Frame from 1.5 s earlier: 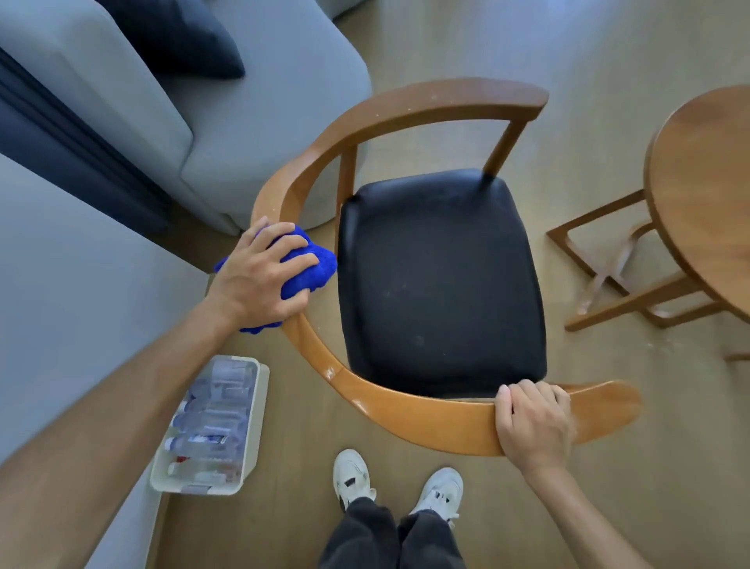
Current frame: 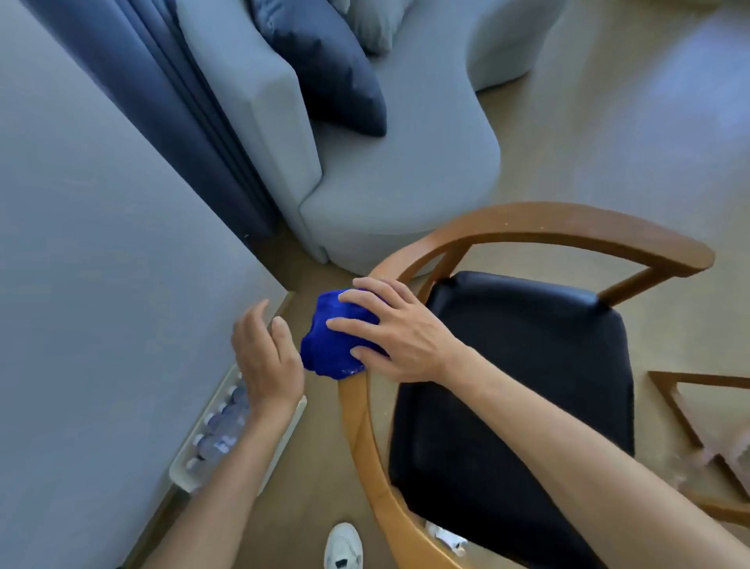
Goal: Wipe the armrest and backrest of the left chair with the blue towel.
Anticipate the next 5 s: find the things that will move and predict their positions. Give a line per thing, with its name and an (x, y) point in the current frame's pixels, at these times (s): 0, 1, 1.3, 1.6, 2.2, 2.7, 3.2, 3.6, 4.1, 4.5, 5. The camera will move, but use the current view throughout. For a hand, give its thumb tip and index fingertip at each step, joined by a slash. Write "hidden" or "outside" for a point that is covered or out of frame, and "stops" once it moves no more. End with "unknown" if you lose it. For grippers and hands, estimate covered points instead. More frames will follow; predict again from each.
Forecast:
blue towel: (342, 333) (589, 224) (506, 221) (649, 239) (512, 220) (688, 263) (519, 216) (736, 312) (746, 256) outside hidden
left hand: (275, 320)/(270, 302) (407, 263)/(388, 244) (434, 240)/(418, 235) (473, 223)/(452, 218) (473, 224)/(448, 221) (470, 226)/(446, 220) (471, 235)/(445, 228) (477, 229)/(446, 221) outside/(749, 172) outside unknown
right hand: (354, 345)/(333, 320) (566, 209)/(591, 201) (476, 222)/(483, 200) (622, 229)/(648, 218) (483, 215)/(494, 196) (700, 237)/(723, 243) (502, 217)/(510, 199) (737, 272)/(745, 273) outside unknown

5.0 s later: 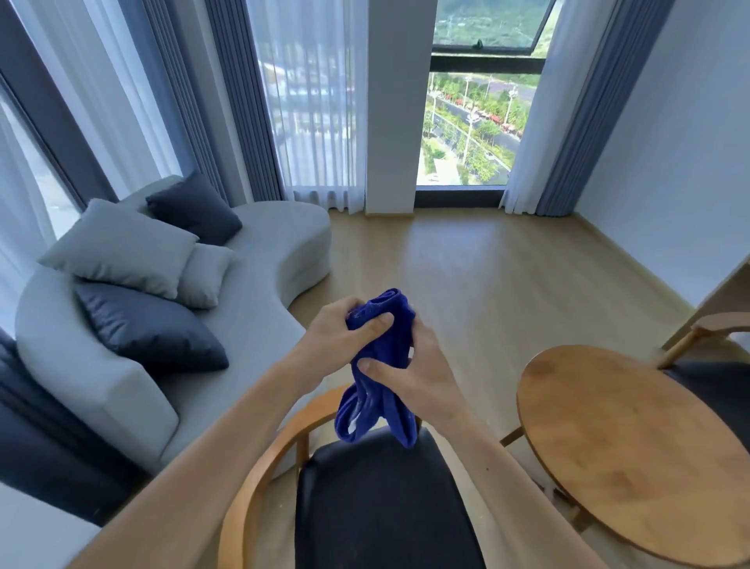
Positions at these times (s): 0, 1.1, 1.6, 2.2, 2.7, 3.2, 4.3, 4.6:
blue towel: (380, 364) (372, 384) (383, 383) (384, 407) (387, 410) (385, 497) (374, 527) (374, 531)
left hand: (392, 314)/(381, 315) (324, 315)/(333, 320) (346, 386)/(348, 328) (350, 380)/(341, 353) (351, 393)/(349, 379) (357, 479)/(353, 465) (305, 525)/(313, 497) (306, 528)/(313, 495)
right hand: (360, 356)/(388, 310) (416, 323)/(410, 319) (417, 341)/(424, 332) (416, 384)/(423, 357) (424, 394)/(425, 390) (413, 503)/(416, 487) (363, 526)/(358, 506) (358, 534)/(359, 507)

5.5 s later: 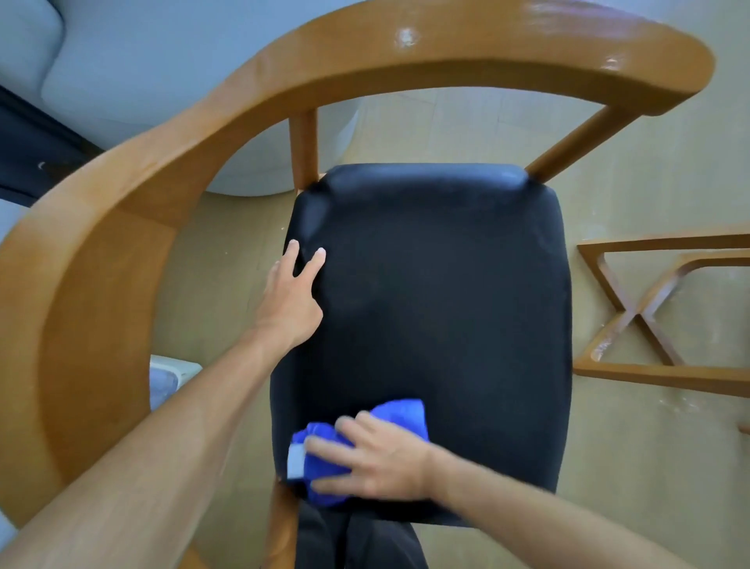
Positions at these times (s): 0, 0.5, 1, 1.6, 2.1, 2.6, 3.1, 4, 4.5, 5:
blue towel: (355, 448) (406, 456) (551, 279) (537, 242) (488, 192) (551, 248) (529, 271) (435, 173) (404, 462) (411, 278)
left hand: (294, 301)/(317, 244) (310, 293)/(317, 243) (332, 295)/(319, 252) (405, 308)/(378, 256) (411, 300)/(380, 258) (410, 295)/(377, 257) (403, 307)/(375, 254) (369, 331)/(337, 292) (364, 340)/(337, 291) (292, 328)/(331, 282)
right hand: (344, 452)/(321, 464) (401, 465)/(366, 464) (538, 280)/(541, 238) (523, 235)/(553, 206) (482, 200)/(471, 168) (546, 240)/(567, 209) (517, 278)/(528, 239) (423, 172)/(411, 141) (412, 465)/(379, 463) (412, 291)/(399, 254)

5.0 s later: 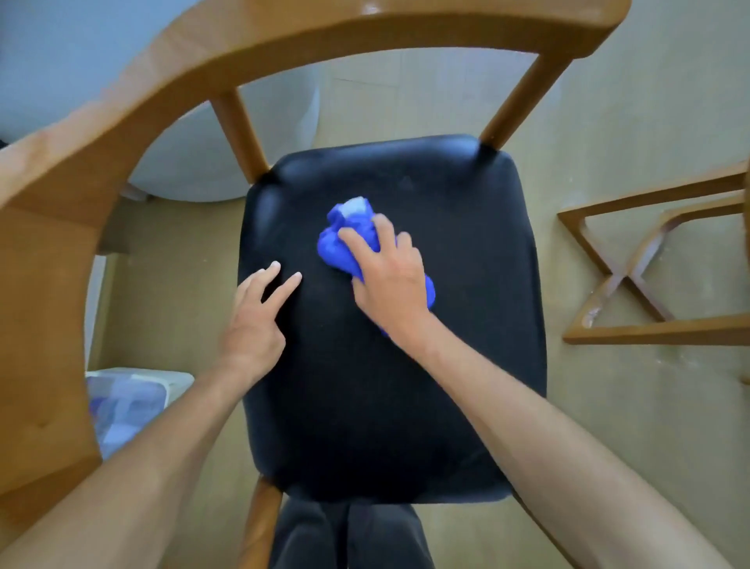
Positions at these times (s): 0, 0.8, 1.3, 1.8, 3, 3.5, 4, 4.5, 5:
blue towel: (368, 258) (443, 333) (495, 281) (481, 459) hidden hidden hidden hidden hidden
left hand: (254, 322)/(289, 271) (256, 324)/(287, 276) (308, 320)/(294, 274) (307, 320)/(295, 274) unknown
right hand: (370, 271)/(353, 236) (456, 357)/(429, 318) (503, 295)/(484, 255) (501, 448)/(471, 476) unknown

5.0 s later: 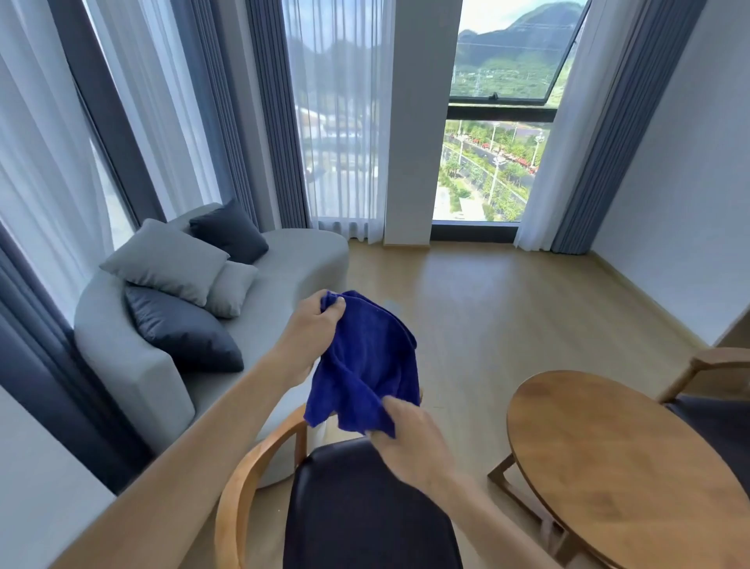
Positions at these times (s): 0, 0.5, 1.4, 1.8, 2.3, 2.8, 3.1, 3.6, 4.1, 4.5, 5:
blue towel: (366, 364) (380, 426) (366, 392) (384, 399) (396, 439) (400, 407) (415, 400) (407, 386) (405, 403) (398, 430) (445, 398)
left hand: (340, 295)/(345, 307) (368, 367)/(376, 364) (310, 304)/(316, 313) (296, 313)/(285, 332) (393, 357)/(394, 368) (386, 364)/(403, 360) (394, 378)/(387, 321) (393, 322)/(385, 320) (407, 325)/(405, 322) (408, 349)/(407, 345) (395, 396)/(412, 386)
right hand: (363, 425)/(372, 425) (377, 330)/(373, 334) (461, 341)/(456, 349) (465, 329)/(467, 348) (403, 347)/(402, 366) (406, 372)/(400, 355) (427, 340)/(404, 331) (477, 347)/(461, 346) (445, 350)/(431, 333) (397, 349)/(398, 353) (443, 320)/(433, 324)

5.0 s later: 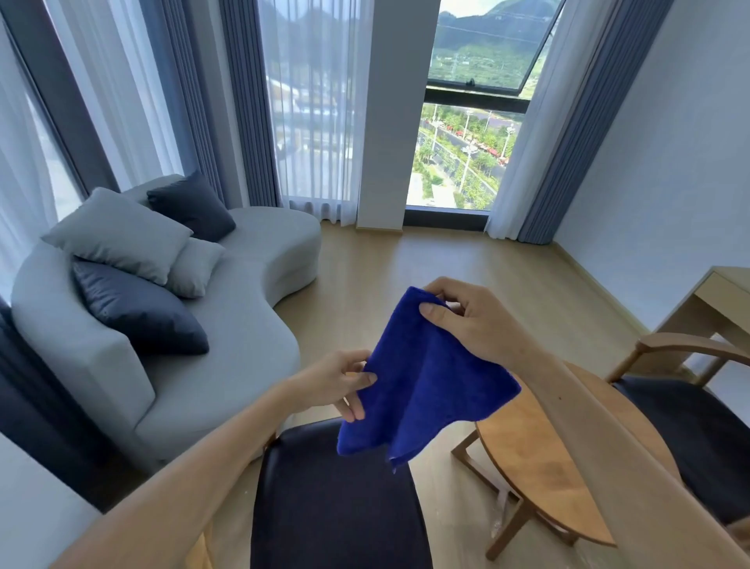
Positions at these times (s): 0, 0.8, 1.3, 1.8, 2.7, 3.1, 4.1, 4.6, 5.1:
blue towel: (422, 378) (370, 422) (350, 443) (366, 407) (368, 392) (366, 399) (373, 398) (335, 484) (340, 481)
left hand: (372, 376)/(388, 366) (355, 384)/(346, 386) (368, 397)/(356, 404) (323, 375)/(311, 385) (325, 350)/(333, 338) (355, 356)/(326, 360) (378, 369)/(373, 339) (317, 459)/(311, 453) (313, 460)/(333, 464)
right hand: (423, 300)/(413, 304) (433, 419)/(426, 418) (406, 437)/(407, 435) (427, 405)/(425, 404) (396, 365)/(402, 369) (387, 351)/(394, 361) (392, 353)/(387, 331) (340, 475)/(338, 449) (345, 475)/(338, 458)

